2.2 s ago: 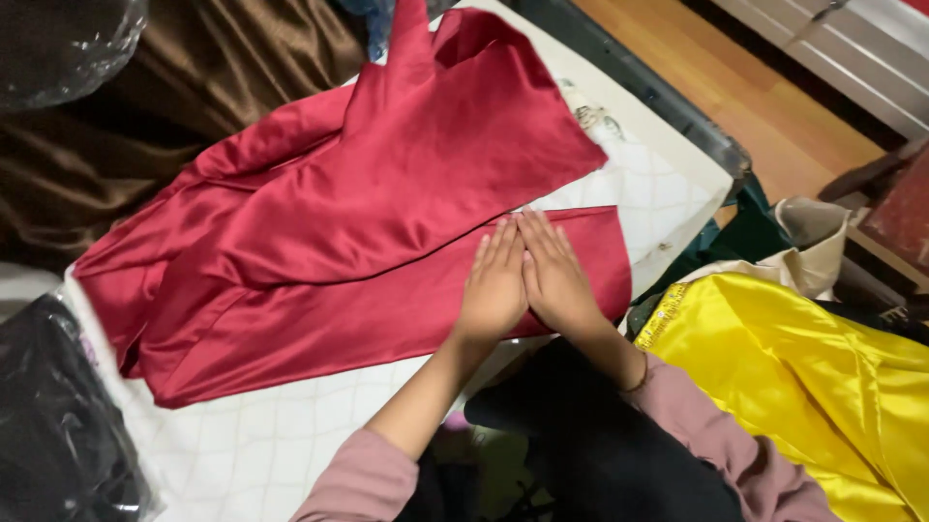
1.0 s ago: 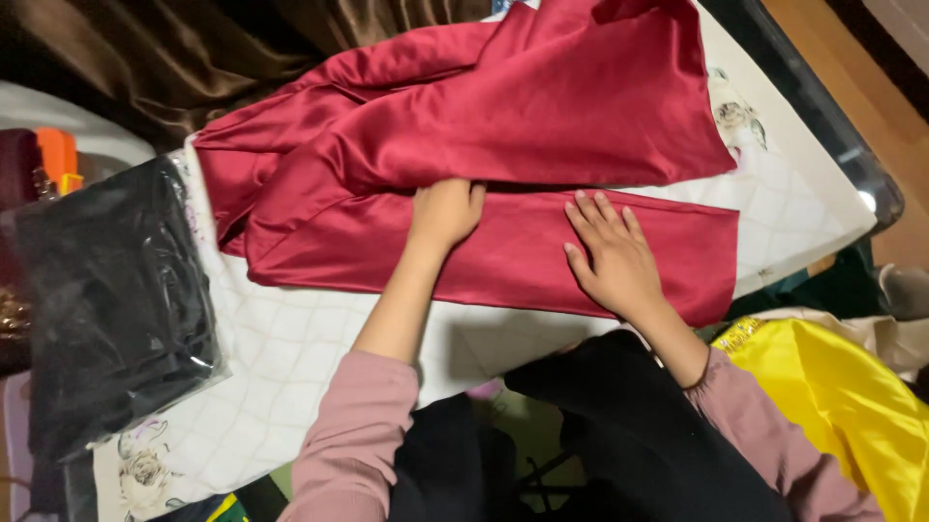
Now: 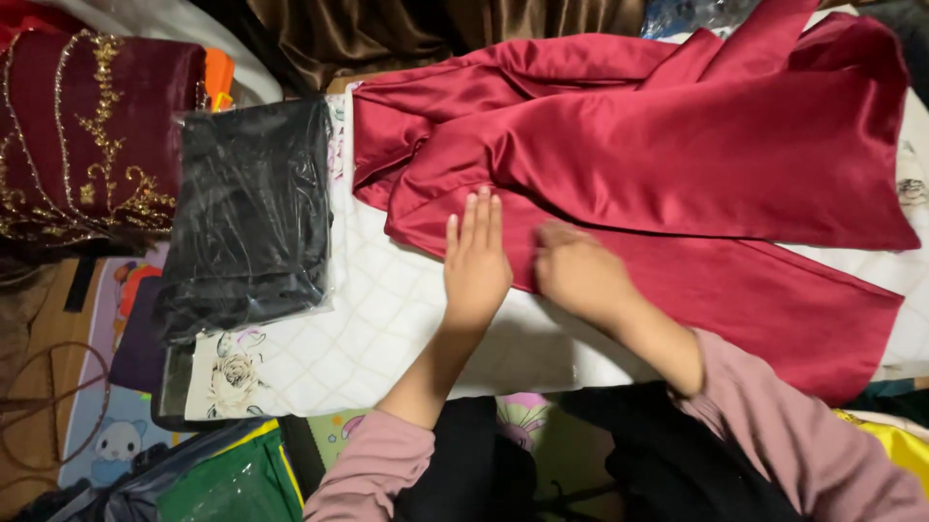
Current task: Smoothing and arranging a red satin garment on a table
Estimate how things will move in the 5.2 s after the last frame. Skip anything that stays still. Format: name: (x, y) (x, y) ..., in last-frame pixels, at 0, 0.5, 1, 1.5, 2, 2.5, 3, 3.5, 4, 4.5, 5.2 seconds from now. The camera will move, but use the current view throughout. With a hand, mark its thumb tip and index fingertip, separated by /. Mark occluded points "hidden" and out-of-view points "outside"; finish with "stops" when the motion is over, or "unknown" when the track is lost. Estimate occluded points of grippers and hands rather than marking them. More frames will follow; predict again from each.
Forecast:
red satin shirt: (631, 181) (624, 176) (633, 181) (627, 187) (609, 211) (610, 211) (600, 217) (591, 213) (594, 241) (597, 225) (594, 206)
left hand: (499, 243)/(497, 197) (505, 257)/(435, 206) (534, 250)/(533, 210) (528, 256)/(521, 212) (535, 272)/(537, 309) (470, 287)/(469, 274) (412, 411)/(405, 398) (496, 324)/(511, 294) (508, 380)/(513, 371) (566, 282)/(565, 239) (659, 279)/(664, 232)
right hand: (536, 253)/(543, 229) (526, 216)/(524, 200) (540, 241)/(540, 205) (668, 241)/(695, 240) (589, 278)/(586, 263) (606, 254)/(570, 273) (671, 233)/(650, 247) (725, 260)/(725, 272) (804, 310)/(820, 295) (813, 295)/(894, 275) (921, 284)/outside

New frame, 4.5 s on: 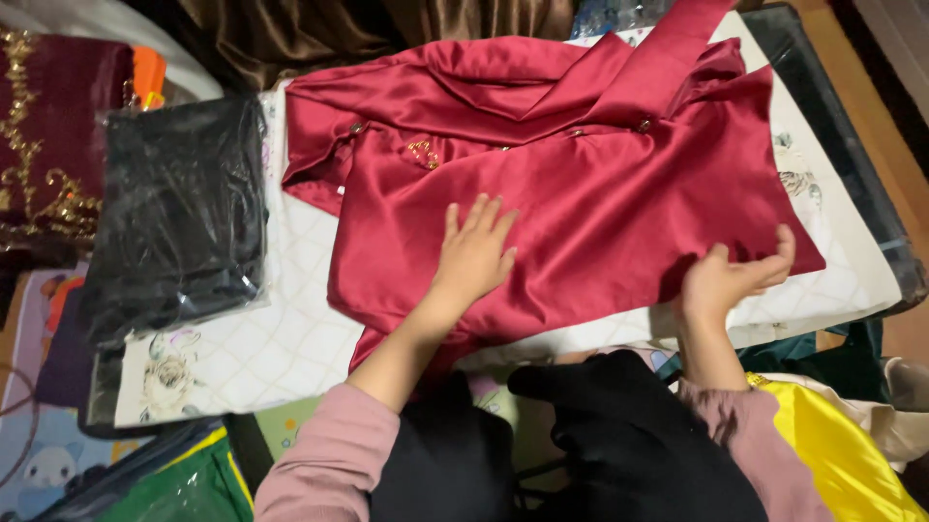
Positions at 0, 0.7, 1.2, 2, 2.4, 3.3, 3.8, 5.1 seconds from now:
red satin shirt: (534, 191) (527, 178) (521, 185) (518, 188) (523, 183) (517, 182) (521, 186) (518, 192)
left hand: (511, 250)/(509, 209) (591, 241)/(594, 198) (599, 173)/(601, 130) (636, 186)/(616, 135) (625, 194)/(639, 160) (610, 218)/(604, 181) (605, 213)/(604, 179) (594, 197)/(591, 154)
right hand: (720, 253)/(780, 230) (803, 239)/(838, 225) (825, 276)/(838, 301) (753, 109)/(779, 103) (680, 163)/(677, 152) (821, 191)/(803, 220) (807, 190)/(789, 227) (818, 246)/(811, 238)

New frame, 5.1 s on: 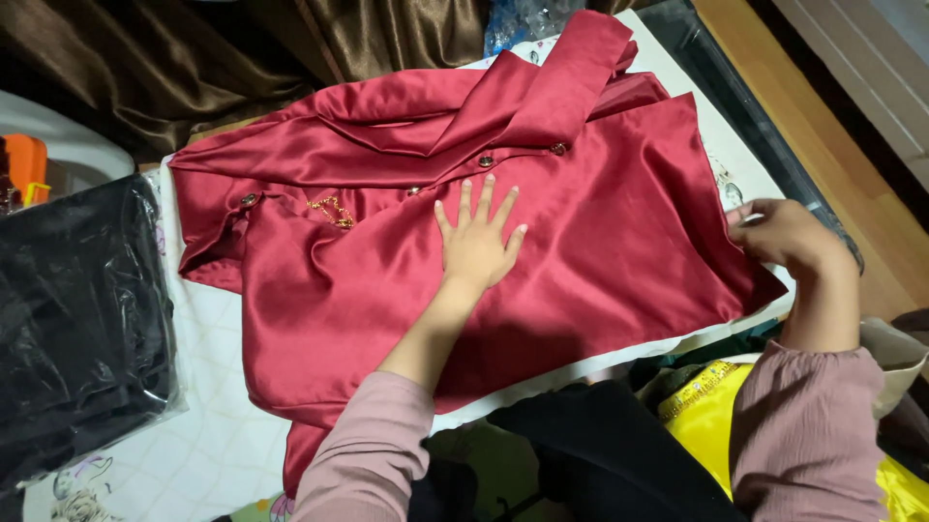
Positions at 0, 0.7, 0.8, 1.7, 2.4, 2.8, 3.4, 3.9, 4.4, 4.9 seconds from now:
red satin shirt: (450, 232) (451, 233) (453, 231) (450, 236) (450, 230) (447, 226) (462, 232) (474, 227) (464, 232) (445, 239)
left hand: (522, 229)/(512, 187) (522, 229)/(509, 187) (543, 227)/(539, 184) (587, 233)/(595, 195) (565, 235)/(559, 190) (568, 285)/(565, 243) (491, 308)/(472, 257) (484, 321)/(475, 274) (363, 352)/(353, 333) (311, 322)/(330, 328)
right hand: (740, 240)/(732, 233) (770, 196)/(780, 220) (754, 193)/(773, 211) (741, 214)/(753, 221) (636, 200)/(635, 164) (570, 281)/(556, 244) (689, 242)/(705, 209) (475, 312)/(465, 265) (504, 290)/(525, 244) (396, 366)/(365, 329)

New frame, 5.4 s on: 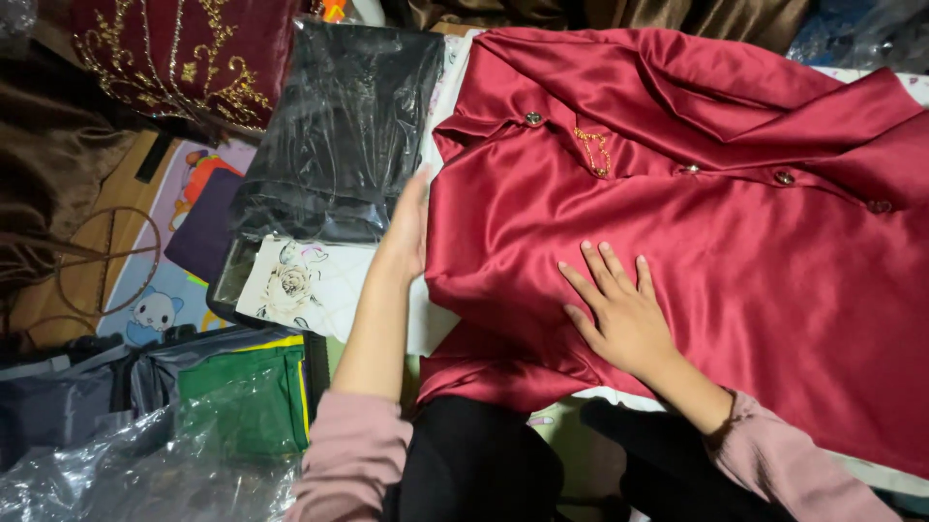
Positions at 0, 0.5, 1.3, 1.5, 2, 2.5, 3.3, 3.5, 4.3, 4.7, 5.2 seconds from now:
red satin shirt: (690, 218) (692, 212) (688, 220) (675, 216) (670, 227) (671, 227) (703, 236) (696, 230) (691, 231) (690, 233) (701, 235)
left hand: (434, 158)/(470, 183) (448, 123)/(445, 64) (465, 285)/(445, 254) (451, 315)/(432, 279) (517, 296)/(471, 248) (465, 299)/(453, 267) (545, 274)/(549, 238) (595, 287)/(607, 248) (738, 318)/(759, 279) (746, 328)/(778, 284) (807, 325)/(828, 278)
right hand: (570, 309)/(560, 264) (574, 308)/(570, 261) (574, 305)/(567, 258) (574, 302)/(564, 257) (542, 300)/(538, 267) (544, 281)/(544, 243) (669, 295)/(695, 251) (597, 317)/(604, 270) (750, 318)/(772, 276) outside (869, 330)/(893, 294)

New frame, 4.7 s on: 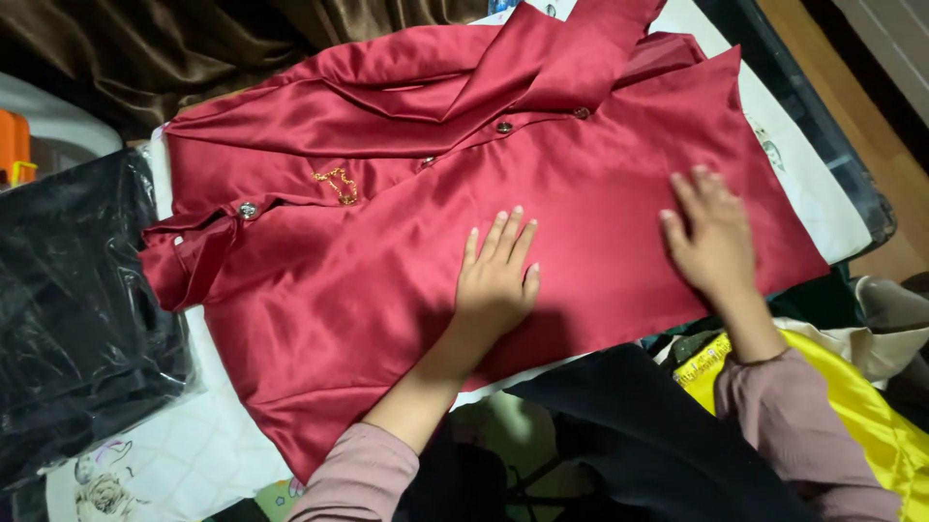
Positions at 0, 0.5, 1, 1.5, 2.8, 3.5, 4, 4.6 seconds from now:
left hand: (534, 269)/(534, 221) (572, 241)/(565, 195) (579, 229)/(567, 195) (532, 191)/(510, 149) (365, 192)/(352, 195) (343, 211)/(326, 192) (322, 190)/(310, 187) (350, 219)/(324, 203)
right hand: (666, 216)/(674, 175) (607, 222)/(610, 184) (689, 171)/(709, 140) (634, 153)/(630, 117) (524, 199)/(520, 161) (523, 202)/(518, 164) (463, 233)/(444, 199) (464, 233)/(447, 198)

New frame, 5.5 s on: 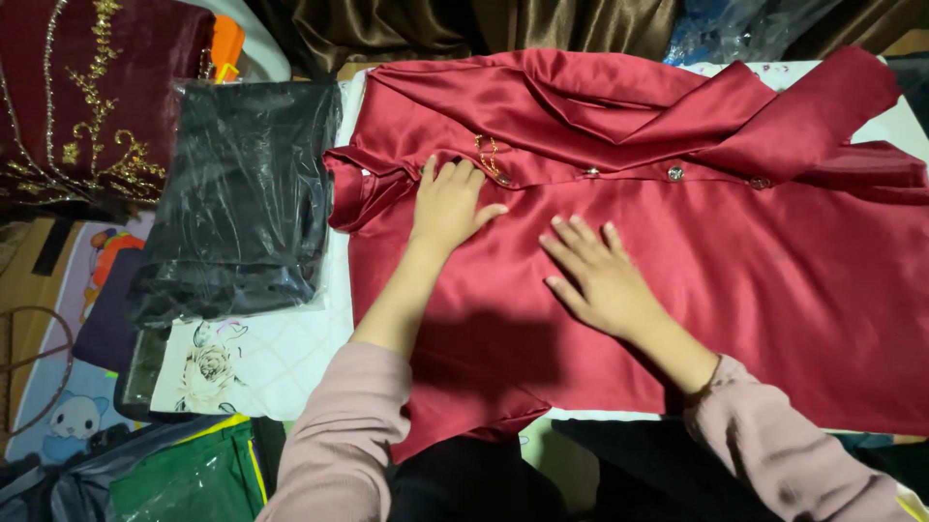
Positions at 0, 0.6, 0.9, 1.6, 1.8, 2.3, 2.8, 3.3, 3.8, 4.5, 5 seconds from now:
left hand: (499, 209)/(480, 176) (490, 201)/(473, 181) (485, 198)/(470, 176) (530, 256)/(536, 221) (527, 241)/(527, 210) (531, 231)/(535, 207) (480, 240)/(460, 202) (473, 245)/(459, 205) (388, 258)/(369, 227) (477, 275)/(460, 233) (444, 250)/(452, 217)
right hand: (553, 282)/(542, 239) (528, 253)/(516, 223) (540, 253)/(531, 220) (596, 399)/(584, 365) (603, 387)/(598, 376) (589, 316)/(591, 322) (590, 238)/(602, 197) (470, 246)/(453, 206) (501, 237)/(487, 199) (542, 274)/(540, 231) (485, 256)/(468, 212)

